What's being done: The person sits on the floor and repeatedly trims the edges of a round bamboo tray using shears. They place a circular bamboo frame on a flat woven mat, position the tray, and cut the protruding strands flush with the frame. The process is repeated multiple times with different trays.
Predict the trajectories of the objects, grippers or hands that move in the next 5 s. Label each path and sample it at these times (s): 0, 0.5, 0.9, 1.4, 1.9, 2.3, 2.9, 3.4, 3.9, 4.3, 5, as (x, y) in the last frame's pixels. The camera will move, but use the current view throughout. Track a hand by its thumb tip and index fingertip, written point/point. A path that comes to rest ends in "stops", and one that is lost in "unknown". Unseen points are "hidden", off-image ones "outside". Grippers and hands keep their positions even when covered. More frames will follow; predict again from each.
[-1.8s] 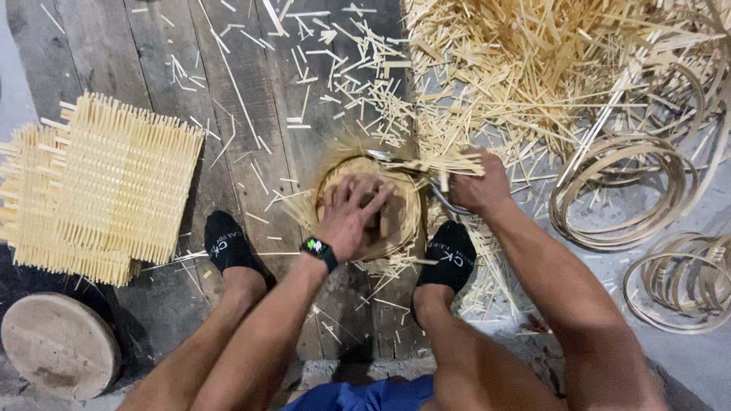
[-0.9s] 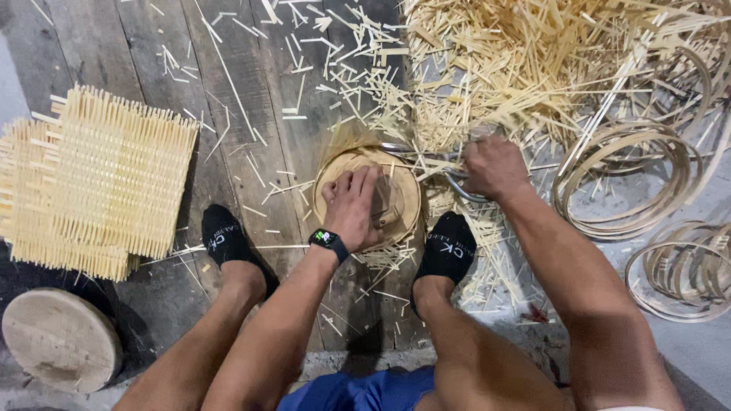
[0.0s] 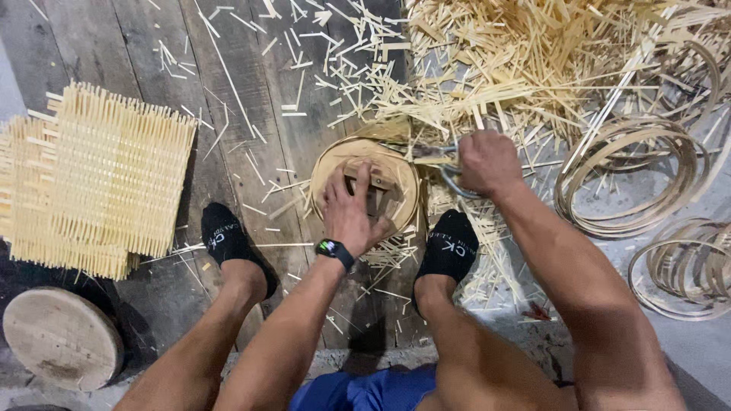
large metal shears: (443, 161) (454, 156) (424, 157) (420, 157) (499, 124) (499, 124) (499, 124) (499, 124) (499, 124) (499, 124) (496, 151)
round woven bamboo tray: (365, 191) (366, 192) (363, 196) (362, 198) (368, 199) (377, 207) (369, 204) (372, 205) (373, 191) (369, 191) (361, 196)
round wooden mold with handle: (370, 195) (370, 196) (368, 200) (365, 203) (367, 205) (375, 214) (369, 209) (371, 207) (372, 194) (368, 194) (364, 203)
left hand: (384, 221)/(364, 161) (368, 240)/(384, 173) (350, 238)/(388, 186) (348, 232)/(389, 200) (353, 159)/(338, 150) (395, 151)/(385, 146) (321, 147)/(321, 158) (328, 182)/(323, 182) (348, 222)/(357, 222) (367, 235)/(369, 234) (382, 200)/(326, 142)
right hand: (458, 164)/(474, 155) (473, 161)/(485, 154) (440, 166)/(467, 151) (444, 165)/(458, 159) (482, 177)/(514, 140) (416, 192)/(421, 187) (417, 204)/(424, 199) (423, 199)/(423, 198) (418, 213)/(419, 218) (411, 215)/(413, 220) (493, 195)/(508, 179)

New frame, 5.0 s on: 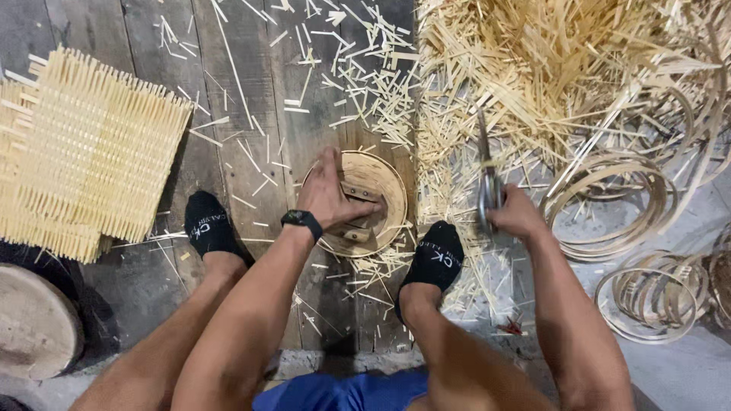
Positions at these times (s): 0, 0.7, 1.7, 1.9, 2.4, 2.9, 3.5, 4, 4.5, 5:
large metal shears: (488, 174) (425, 184) (501, 145) stops
round woven bamboo tray: (355, 203) (363, 210) (368, 223) (368, 222) (358, 172) (383, 179) (316, 188) outside outside outside
round wooden mold with handle: (358, 210) (369, 214) (365, 228) (366, 227) (382, 192) (400, 197) (461, 198) (436, 202) (373, 187) (382, 212)
left hand: (375, 209)/(324, 145) (380, 233)/(360, 172) (391, 177)/(384, 168) (380, 169)/(372, 161) (340, 188)/(332, 180) (380, 187)/(375, 162) (272, 161)/(268, 157) (323, 130)/(324, 133) (336, 177)/(330, 163) (226, 2)/(239, 4)
right hand: (478, 213)/(493, 199) (442, 191)/(456, 176) (411, 208)/(415, 208) (412, 204)/(420, 201) (386, 201)/(400, 175) (400, 200)/(380, 190) (506, 211)/(477, 185) (480, 210)/(453, 194) (429, 198)/(413, 200) (428, 242)/(420, 239)

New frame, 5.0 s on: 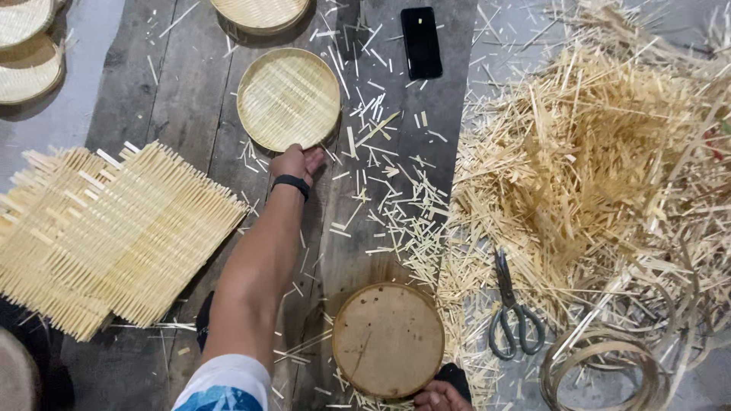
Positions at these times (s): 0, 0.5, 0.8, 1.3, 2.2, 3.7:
round woven bamboo tray: (288, 99) (263, 5) (251, 7) (251, 7) hidden hidden
round wooden mold with handle: (387, 340) (389, 332) (389, 324) (380, 299) (378, 292) hidden
square woven bamboo mat: (148, 234) (148, 234) (148, 234) (148, 216) (86, 209) (353, 319)
left hand: (299, 141)/(306, 142) (266, 82)/(279, 91) (306, 232)/(297, 209) (178, 254)/(170, 230) (110, 238)/(109, 219) (284, 300)/(258, 277)
right hand: (427, 381)/(418, 374) (428, 369)/(419, 367) (426, 362)/(416, 362) (403, 342)/(395, 352) (426, 340)/(415, 340) (543, 389)/(563, 393)

